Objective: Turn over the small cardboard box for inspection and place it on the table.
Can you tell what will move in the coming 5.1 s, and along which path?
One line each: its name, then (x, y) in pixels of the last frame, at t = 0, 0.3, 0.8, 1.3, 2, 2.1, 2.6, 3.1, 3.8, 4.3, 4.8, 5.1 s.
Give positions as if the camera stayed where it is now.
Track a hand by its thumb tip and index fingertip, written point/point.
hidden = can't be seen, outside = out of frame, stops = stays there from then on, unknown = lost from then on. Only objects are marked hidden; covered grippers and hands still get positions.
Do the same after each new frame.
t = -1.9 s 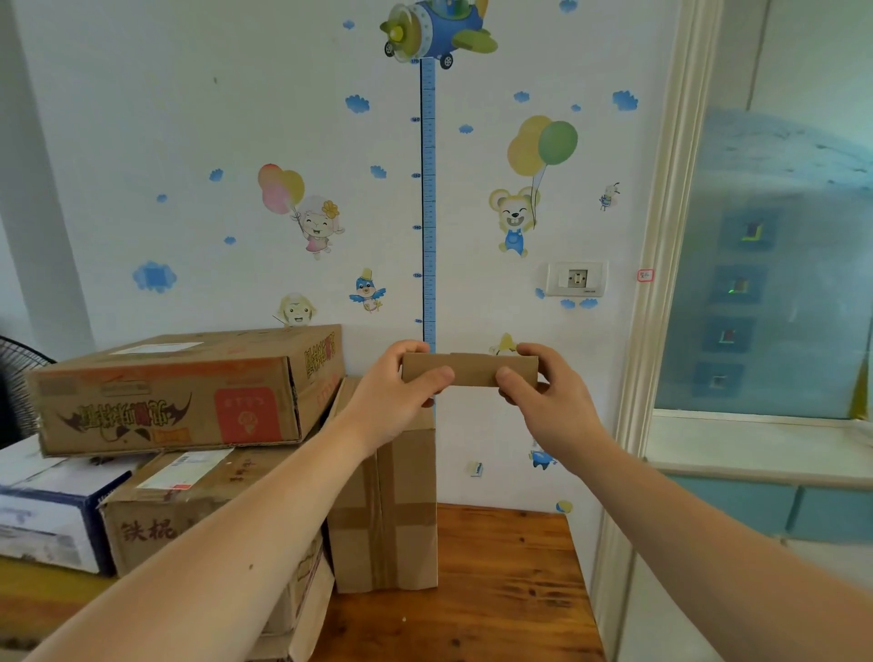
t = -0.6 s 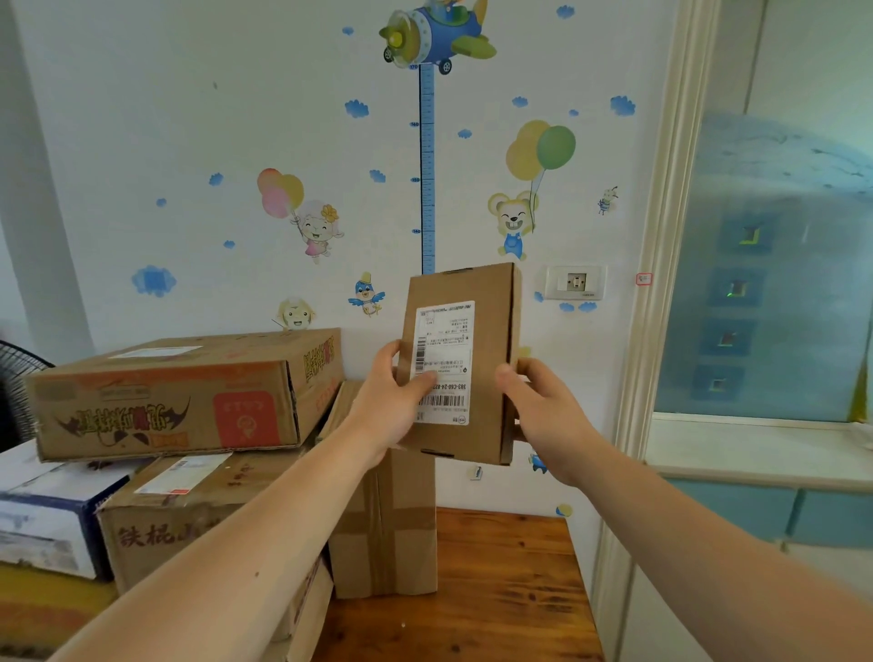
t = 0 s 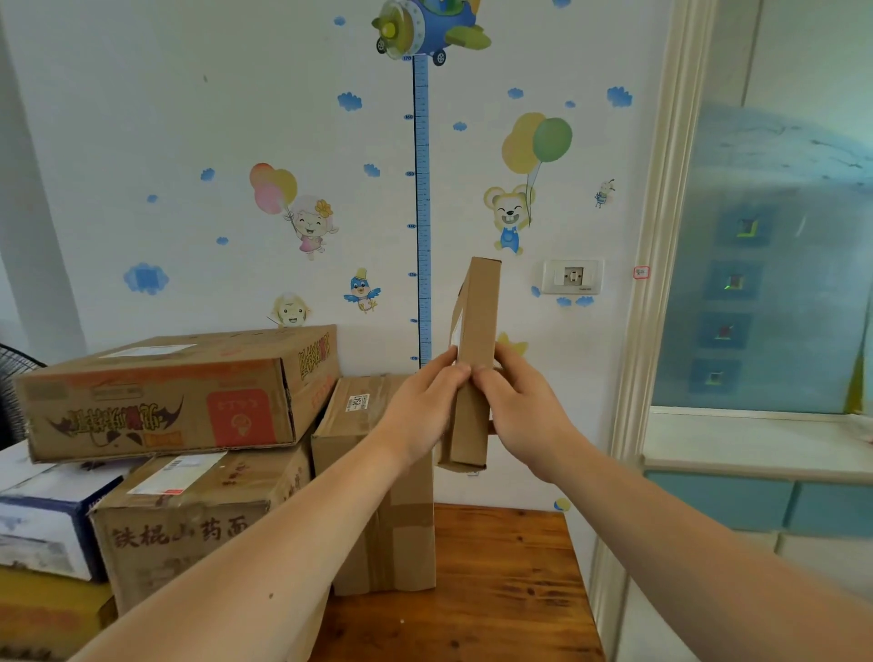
small flat cardboard box with white label: (472, 363) (466, 355) (468, 357) (477, 366) (473, 365) (470, 366) (456, 370) (461, 373) (465, 366) (471, 369) (467, 369) (466, 377)
left hand: (467, 358)/(490, 348) (455, 349)/(483, 349) (459, 348)/(485, 339) (479, 372)/(460, 344) (438, 361)/(422, 340) (438, 358)/(423, 342) (431, 362)/(407, 336) (468, 368)/(437, 334) (457, 366)/(482, 343) (464, 371)/(456, 343) (428, 365)/(428, 345) (427, 372)/(422, 354)
right hand: (474, 357)/(461, 336) (474, 357)/(464, 328) (487, 355)/(472, 327) (478, 373)/(498, 335) (514, 360)/(520, 350) (508, 359)/(515, 347) (505, 355)/(510, 348) (484, 360)/(466, 353) (473, 366)/(461, 329) (466, 391)/(470, 341) (510, 374)/(510, 353) (506, 380)/(515, 357)

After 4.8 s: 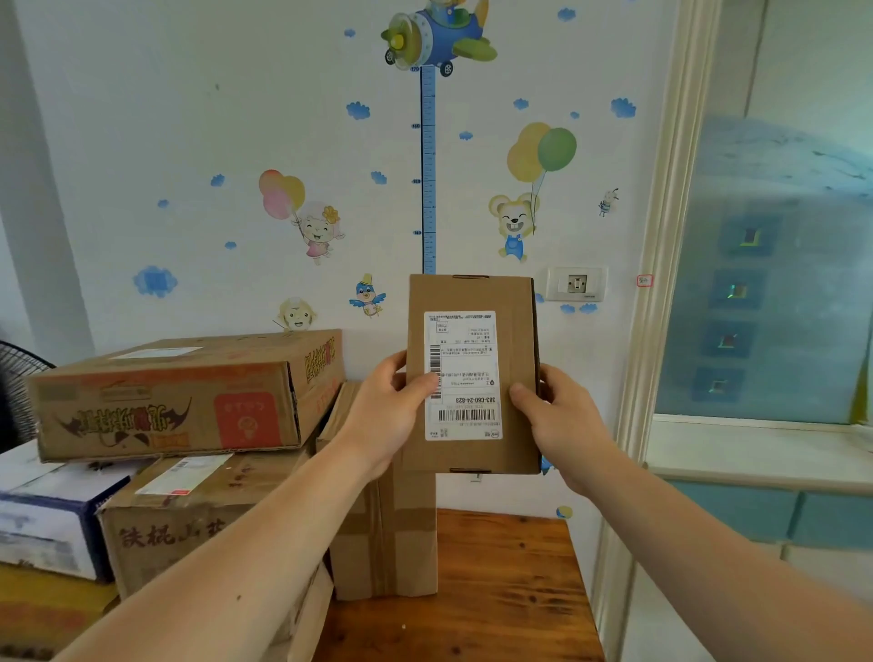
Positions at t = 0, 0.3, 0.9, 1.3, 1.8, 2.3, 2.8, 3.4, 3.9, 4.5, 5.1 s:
small flat cardboard box with white label: (472, 374) (470, 382) (448, 400) (462, 436) (760, 503) outside outside (686, 478) (605, 438) (554, 473) (527, 527)
left hand: (434, 370)/(434, 350) (433, 377)/(427, 359) (412, 394)/(411, 375) (429, 428)/(422, 408) (698, 485)/(679, 455) outside (855, 528)/(872, 530) (645, 462)/(641, 437) (567, 436)/(531, 417) (516, 474)/(506, 459) (498, 530)/(484, 511)
right hand: (514, 379)/(514, 359) (511, 385)/(519, 363) (491, 404)/(501, 381) (506, 441)/(518, 420) (832, 522)/(823, 483) outside outside (733, 505)/(722, 466) (656, 459)/(656, 440) (594, 483)/(597, 456) (563, 537)/(574, 511)

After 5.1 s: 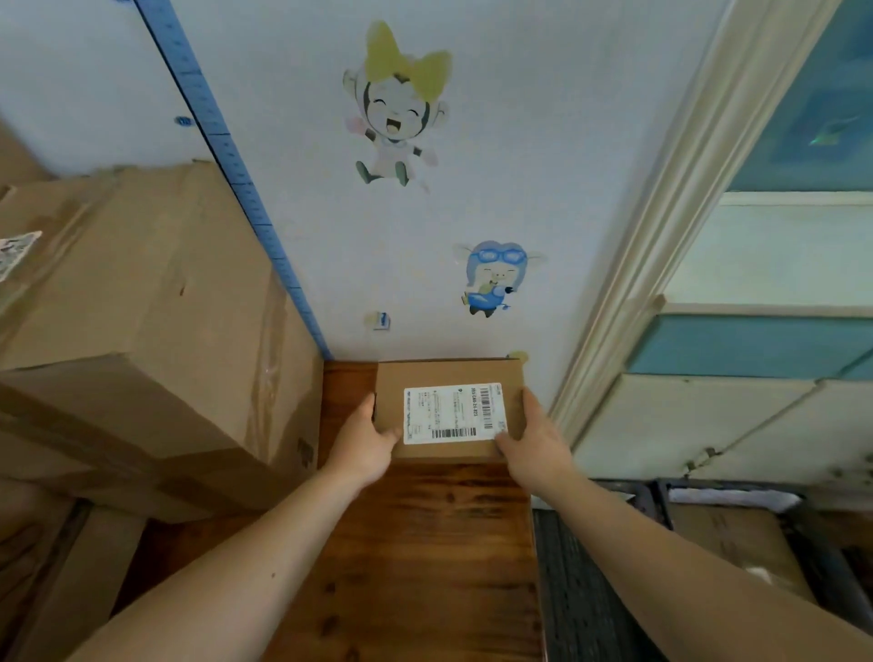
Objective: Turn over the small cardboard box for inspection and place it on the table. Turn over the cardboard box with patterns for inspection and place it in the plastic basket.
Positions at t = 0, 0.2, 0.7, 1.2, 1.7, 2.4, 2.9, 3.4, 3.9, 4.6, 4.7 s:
left hand: (397, 426)/(383, 390) (403, 432)/(389, 396) (408, 423)/(389, 391) (407, 402)/(381, 375) (394, 393)/(367, 364) (339, 420)/(313, 366) (281, 615)/(236, 482) outside unknown
right hand: (500, 429)/(526, 381) (498, 430)/(520, 386) (494, 426)/(516, 389) (491, 413)/(508, 383) (497, 405)/(517, 373) (503, 449)/(558, 384) (593, 627)/(643, 489) outside/(488, 541) outside outside outside

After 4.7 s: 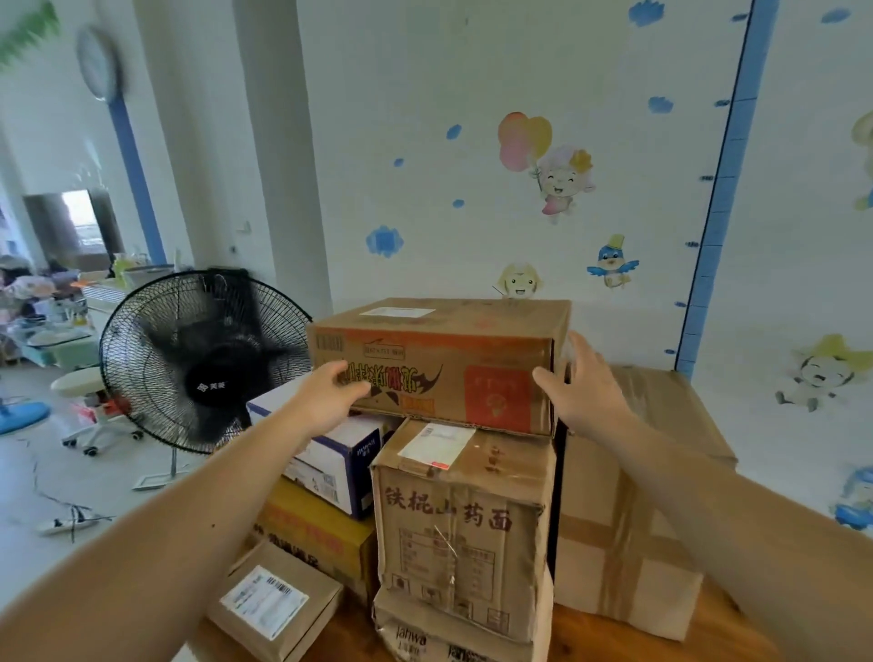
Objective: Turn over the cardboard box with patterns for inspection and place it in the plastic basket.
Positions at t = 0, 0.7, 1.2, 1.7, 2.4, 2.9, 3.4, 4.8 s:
large cardboard box with red and yellow printed patterns: (439, 362) (446, 360) (449, 365) (450, 336) (540, 298) (591, 317) (554, 366) (626, 451)
left hand: (364, 382)/(355, 365) (336, 308)/(327, 317) (336, 325)/(338, 336) (320, 309)/(333, 308) (374, 338)/(376, 328) (384, 357)/(376, 334) (308, 401)/(309, 372) (363, 364)/(370, 359)
right hand: (534, 364)/(567, 327) (533, 325)/(546, 323) (527, 335)/(524, 350) (544, 328)/(542, 327) (756, 437)/(761, 366) (850, 423)/outside (810, 529)/outside outside

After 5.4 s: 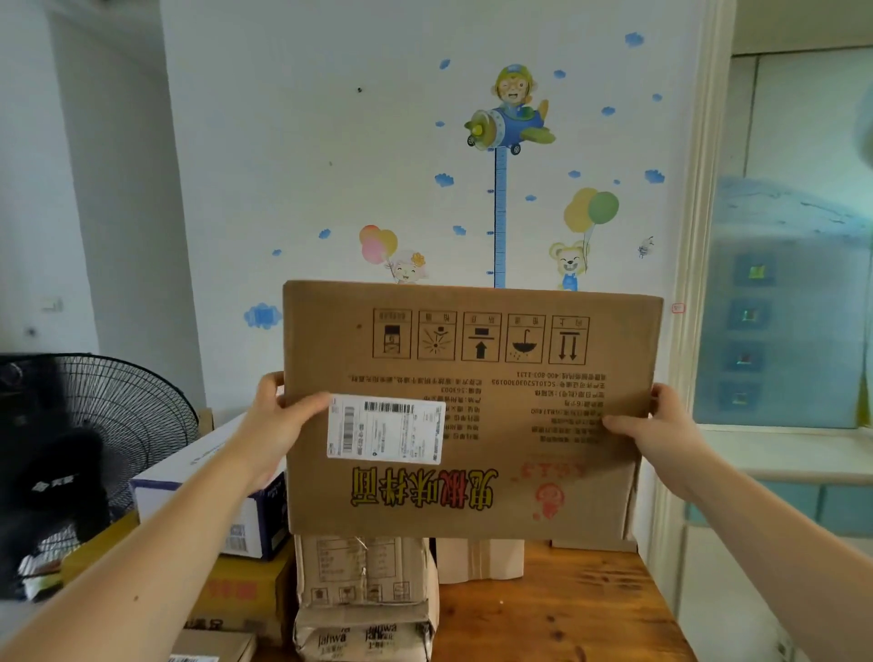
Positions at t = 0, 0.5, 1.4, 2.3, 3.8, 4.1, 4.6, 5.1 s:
large cardboard box with red and yellow printed patterns: (467, 410) (474, 382) (459, 368) (443, 401) (451, 386) (446, 383) (445, 408) (441, 398)
left hand: (331, 389)/(308, 374) (276, 328)/(327, 335) (324, 375)/(315, 350) (317, 380)/(307, 352) (300, 402)/(305, 378) (289, 395)/(287, 384) (316, 402)/(310, 379) (280, 377)/(297, 375)
right hand: (601, 415)/(626, 386) (602, 382)/(631, 346) (591, 356)/(618, 352) (586, 368)/(602, 347) (583, 411)/(576, 383) (573, 389)/(590, 381) (570, 378)/(580, 367) (586, 399)/(577, 373)

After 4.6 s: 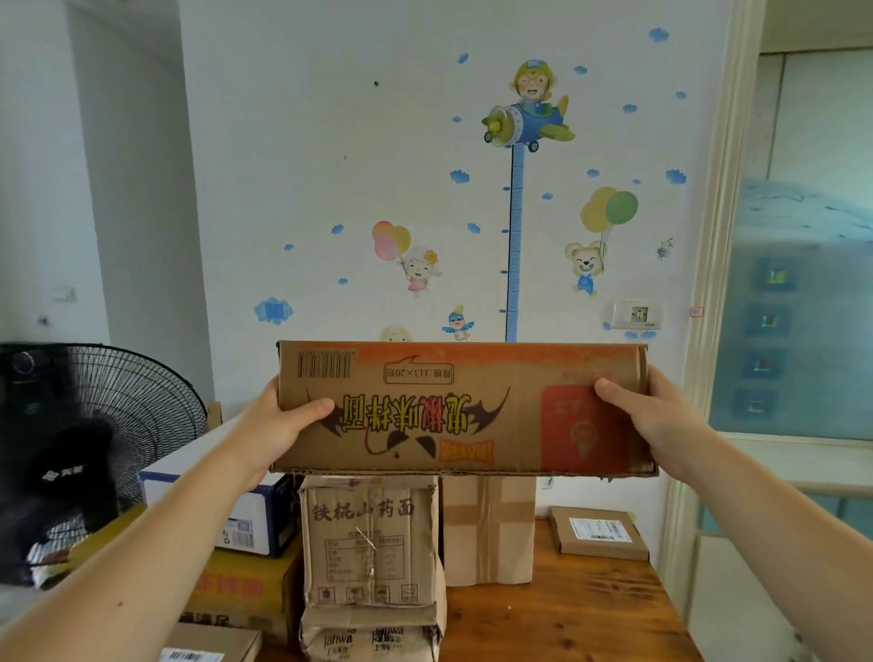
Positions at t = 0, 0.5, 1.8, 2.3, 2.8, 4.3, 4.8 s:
large cardboard box with red and yellow printed patterns: (462, 408) (458, 398) (460, 374) (452, 371) (450, 366) (431, 357) (436, 365)
left hand: (331, 399)/(324, 376) (294, 372)/(311, 371) (305, 408)/(321, 387) (319, 395)/(309, 383) (310, 396)/(294, 378) (309, 360)/(259, 348) (437, 375)/(388, 314)
right hand: (592, 381)/(603, 370) (608, 403)/(600, 375) (609, 398)/(632, 376) (590, 402)/(615, 383) (606, 382)/(609, 378) (575, 377)/(568, 371) (542, 384)/(554, 369)

